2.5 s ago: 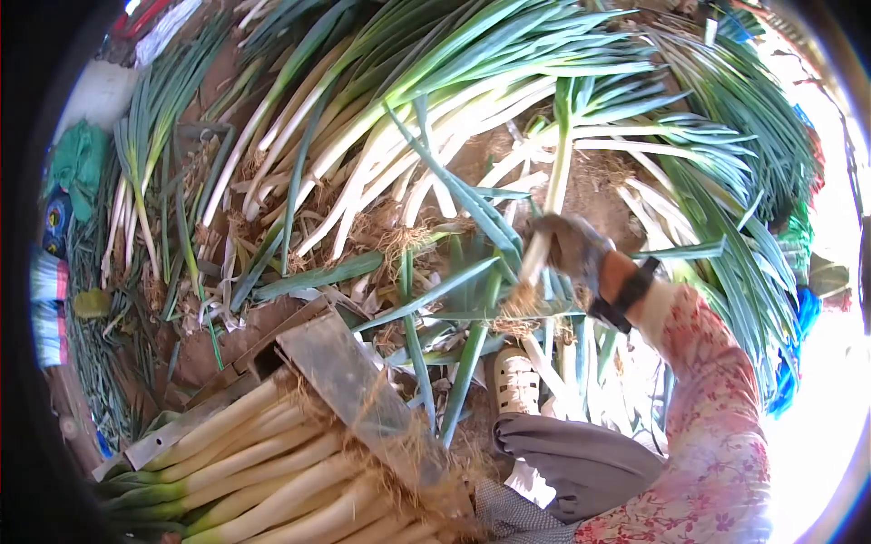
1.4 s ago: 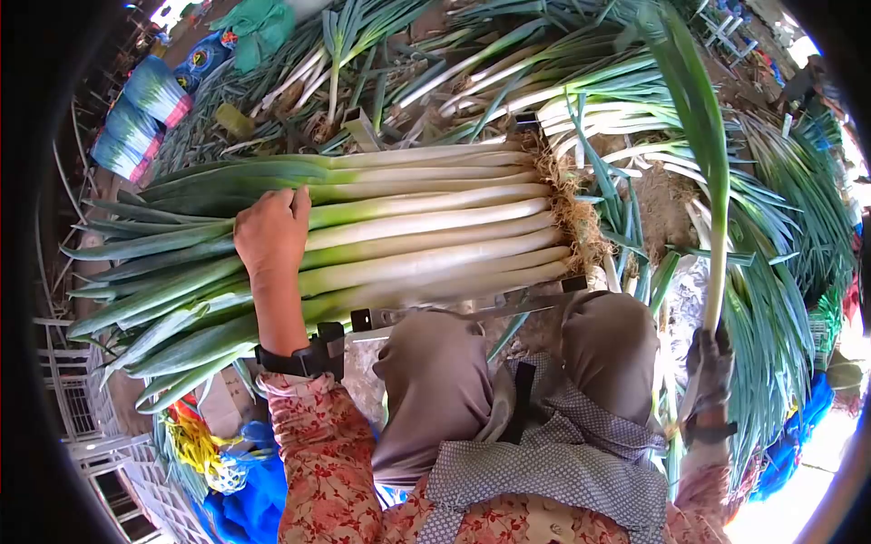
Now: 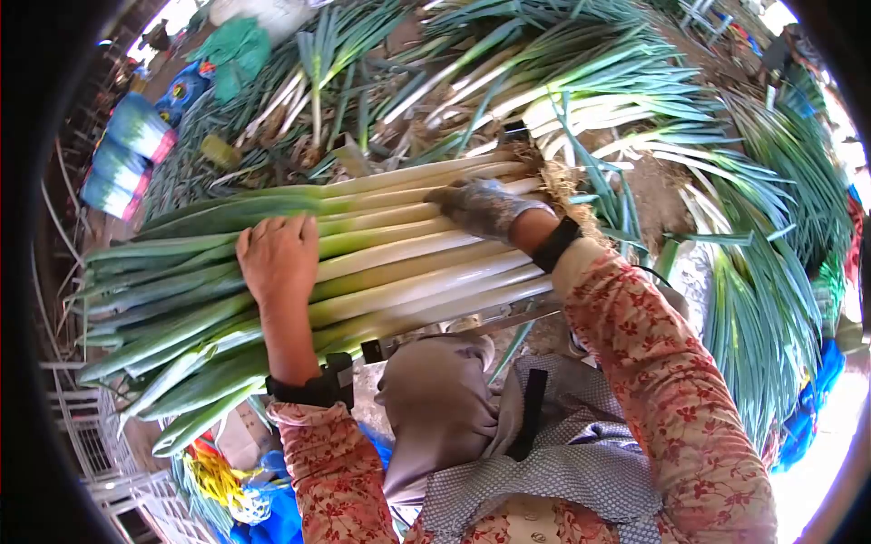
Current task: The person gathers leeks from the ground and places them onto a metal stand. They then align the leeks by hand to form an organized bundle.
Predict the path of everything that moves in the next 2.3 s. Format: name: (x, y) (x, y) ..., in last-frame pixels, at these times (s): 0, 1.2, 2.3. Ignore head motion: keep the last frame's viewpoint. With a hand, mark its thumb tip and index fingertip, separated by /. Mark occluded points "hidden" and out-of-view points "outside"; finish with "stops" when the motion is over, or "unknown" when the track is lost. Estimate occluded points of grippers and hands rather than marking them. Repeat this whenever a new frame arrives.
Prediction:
long leek with white stalk and green leaves: (340, 205) (340, 227) (340, 227)
right hand: (449, 207)/(432, 198) (491, 215)/(491, 194) (525, 203)/(523, 168)

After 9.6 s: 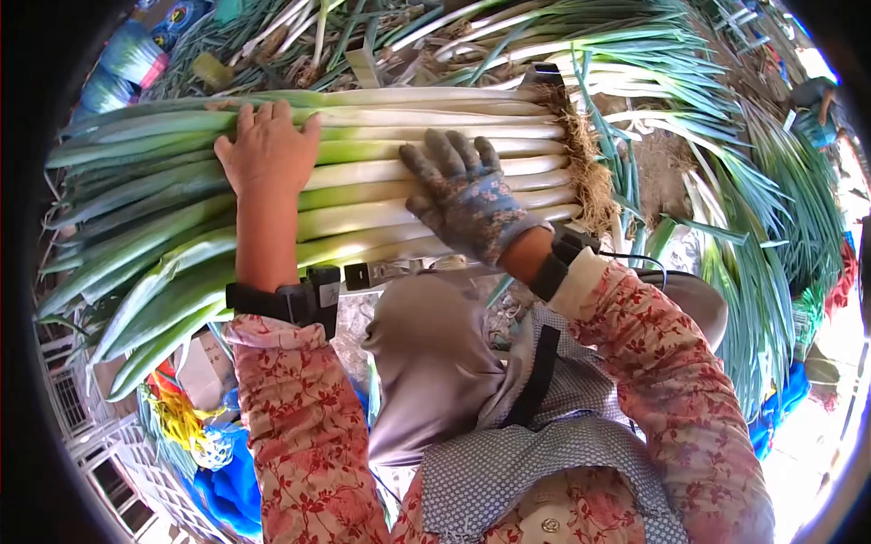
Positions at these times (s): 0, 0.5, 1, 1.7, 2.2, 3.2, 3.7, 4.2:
right hand: (414, 203)/(410, 150) (421, 235)/(410, 182) (420, 215)/(416, 192) (382, 226)/(398, 176) (393, 232)/(420, 173) (500, 221)/(502, 181) (444, 232)/(431, 207) (436, 207)/(431, 196)

